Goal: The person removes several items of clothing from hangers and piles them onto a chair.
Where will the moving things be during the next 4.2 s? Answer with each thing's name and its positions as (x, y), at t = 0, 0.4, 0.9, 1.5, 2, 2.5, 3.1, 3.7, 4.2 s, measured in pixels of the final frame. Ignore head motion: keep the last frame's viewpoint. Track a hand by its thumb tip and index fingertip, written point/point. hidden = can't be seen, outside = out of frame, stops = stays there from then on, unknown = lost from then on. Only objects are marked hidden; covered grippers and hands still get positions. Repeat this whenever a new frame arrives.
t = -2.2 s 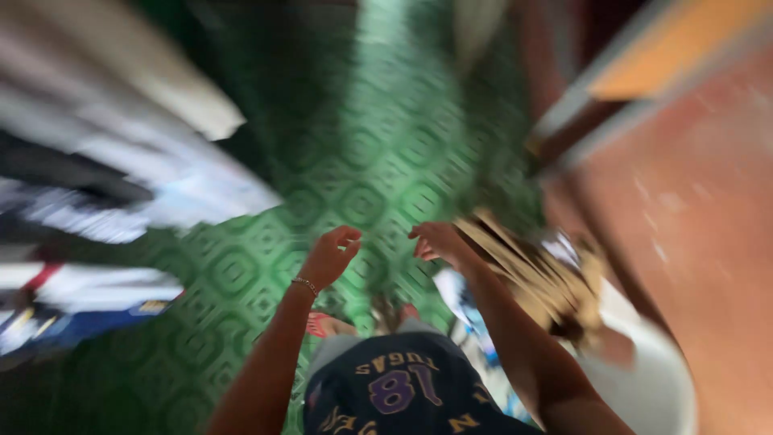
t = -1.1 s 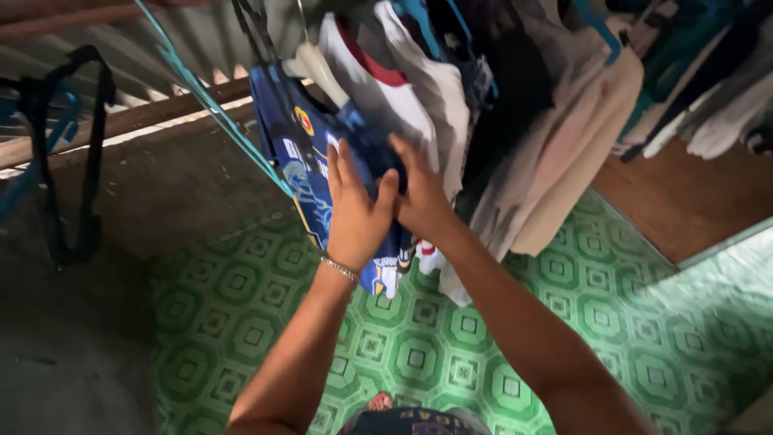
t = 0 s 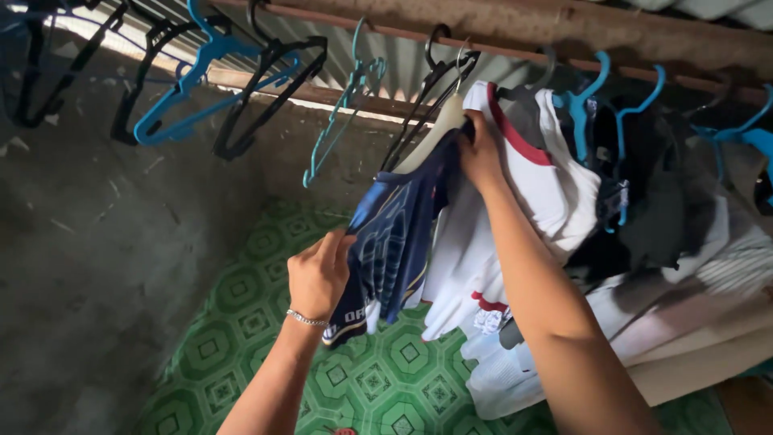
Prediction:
navy blue sports jersey: (393, 242) (400, 226) (399, 217) (415, 206) (418, 238) (408, 274) (564, 403) outside outside
left hand: (350, 237)/(345, 236) (334, 236)/(331, 235) (339, 222)/(335, 222) (358, 248)/(351, 253) (379, 291)/(383, 287) (399, 243)/(390, 249) (575, 395)/(576, 380) outside outside
right hand: (462, 136)/(467, 111) (472, 134)/(474, 109) (470, 121)/(469, 117) (471, 98)/(473, 96) (443, 136)/(446, 135) (462, 220)/(464, 223) (589, 352)/(588, 351) outside unknown

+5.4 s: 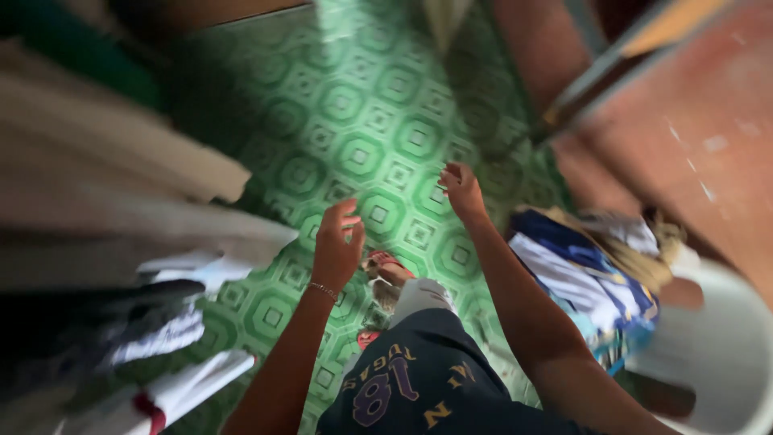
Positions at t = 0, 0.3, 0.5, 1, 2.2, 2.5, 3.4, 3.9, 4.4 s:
white T-shirt with red trim: (181, 389) (181, 389) (181, 389) (181, 389) outside outside (179, 429) outside outside
left hand: (360, 223)/(355, 201) (250, 301)/(231, 285) (143, 393)/(116, 383) outside outside outside outside outside outside
right hand: (445, 172)/(446, 165) (334, 199)/(331, 191) (235, 265)/(222, 261) outside outside outside (94, 300)/(75, 295) outside outside

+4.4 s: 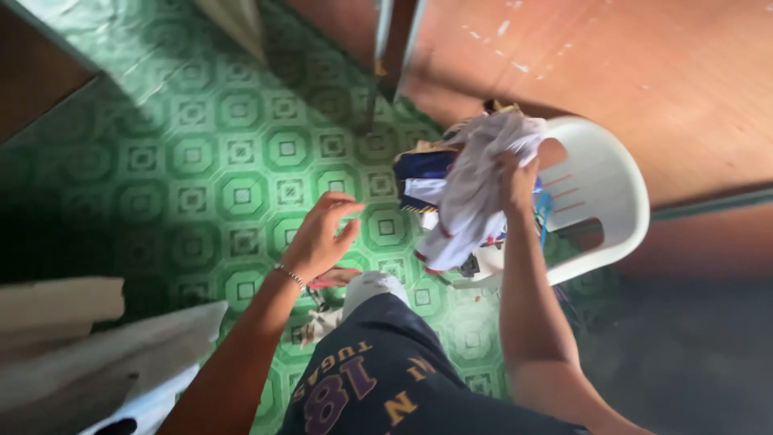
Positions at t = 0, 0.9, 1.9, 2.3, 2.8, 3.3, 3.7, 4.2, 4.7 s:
white T-shirt with red trim: (481, 187) (433, 258) hidden hidden hidden hidden hidden hidden hidden
left hand: (357, 224)/(361, 207) outside outside outside unknown
right hand: (506, 156)/(500, 156) (319, 347)/(310, 340) outside outside outside unknown

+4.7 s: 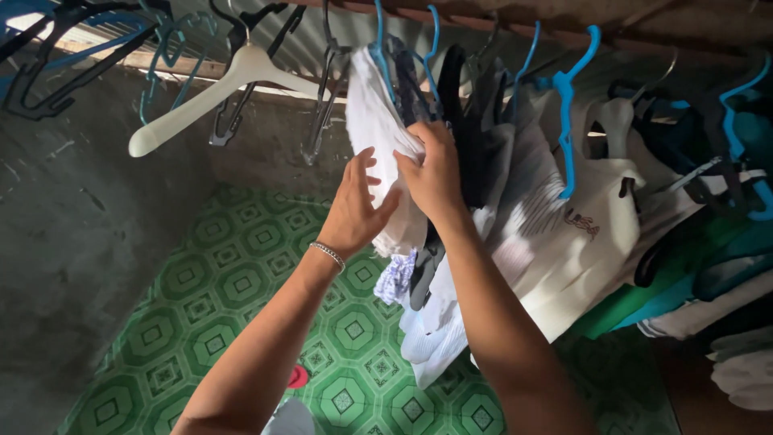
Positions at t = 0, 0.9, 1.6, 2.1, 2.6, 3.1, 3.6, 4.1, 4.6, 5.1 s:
off-white sleeveless top: (384, 151) (379, 165) (368, 172) (368, 169) (365, 183) (357, 208) (375, 255) (344, 284) (313, 388) outside
left hand: (398, 193)/(369, 147) (381, 169)/(396, 131) (370, 160)/(382, 128) (343, 163)/(332, 142) (353, 162)/(334, 153) (337, 168)/(330, 151) (353, 182)/(346, 165) (319, 236)/(316, 212) (307, 327)/(301, 301) (273, 417)/(267, 389)
right hand: (396, 152)/(407, 132) (394, 169)/(399, 137) (392, 190)/(396, 172) (377, 157)/(402, 127) (371, 163)/(356, 137) (381, 152)/(373, 136) (388, 151)/(383, 129) (384, 207)/(396, 174) (322, 351)/(316, 286) (290, 406)/(277, 381)

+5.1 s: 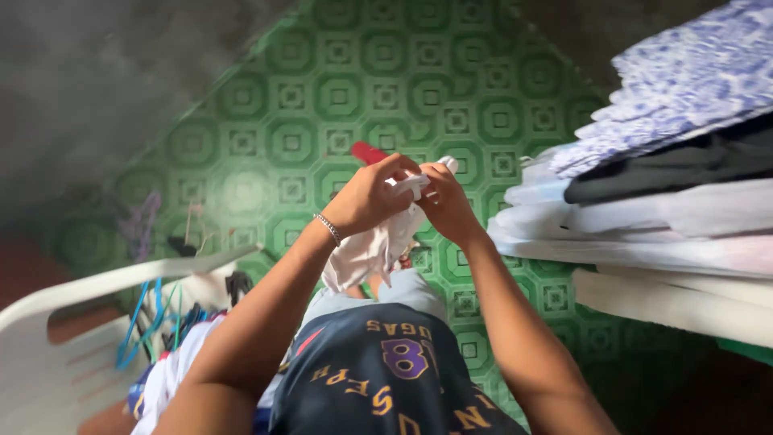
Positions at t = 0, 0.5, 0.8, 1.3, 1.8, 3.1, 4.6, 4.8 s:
off-white sleeveless top: (380, 236) (264, 272) (183, 325) outside outside hidden hidden hidden
purple patterned top: (676, 91) (676, 91) (676, 91) (676, 91) (676, 91) (676, 91) (647, 105) (642, 100)
left hand: (411, 196)/(414, 170) (185, 264)/(234, 232) (181, 343)/(167, 311) outside outside (391, 245)/(400, 230) (733, 76)/(741, 34) (743, 60)/outside
right hand: (411, 198)/(411, 171) (286, 207)/(265, 214) (154, 260)/(136, 269) (39, 413)/(36, 402) (132, 307)/(138, 302) (443, 235)/(427, 223) (701, 114)/(706, 74) (747, 101)/outside

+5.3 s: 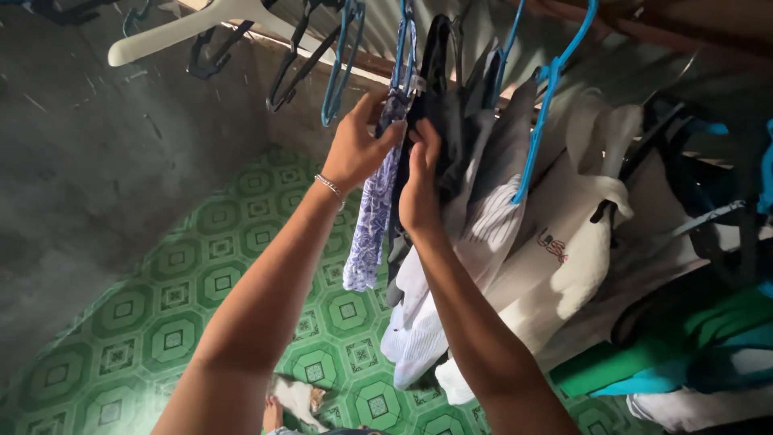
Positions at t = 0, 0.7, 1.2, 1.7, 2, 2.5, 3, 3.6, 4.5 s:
purple patterned top: (377, 193) (346, 187) (313, 198) (328, 211) (319, 211) (320, 204) (338, 213) (278, 283) outside
left hand: (400, 125)/(388, 92) (372, 120)/(362, 116) (347, 139)/(349, 125) (294, 140)/(293, 128) (303, 140)/(302, 132) (307, 151)/(310, 144) (309, 162)/(307, 154) (288, 219)/(287, 214) outside
right hand: (423, 147)/(421, 121) (380, 125)/(392, 84) (380, 103)/(378, 78) (382, 74)/(403, 44) (391, 89)/(397, 63) (394, 78)/(388, 70) (415, 81)/(412, 91) (317, 224)/(314, 222) outside

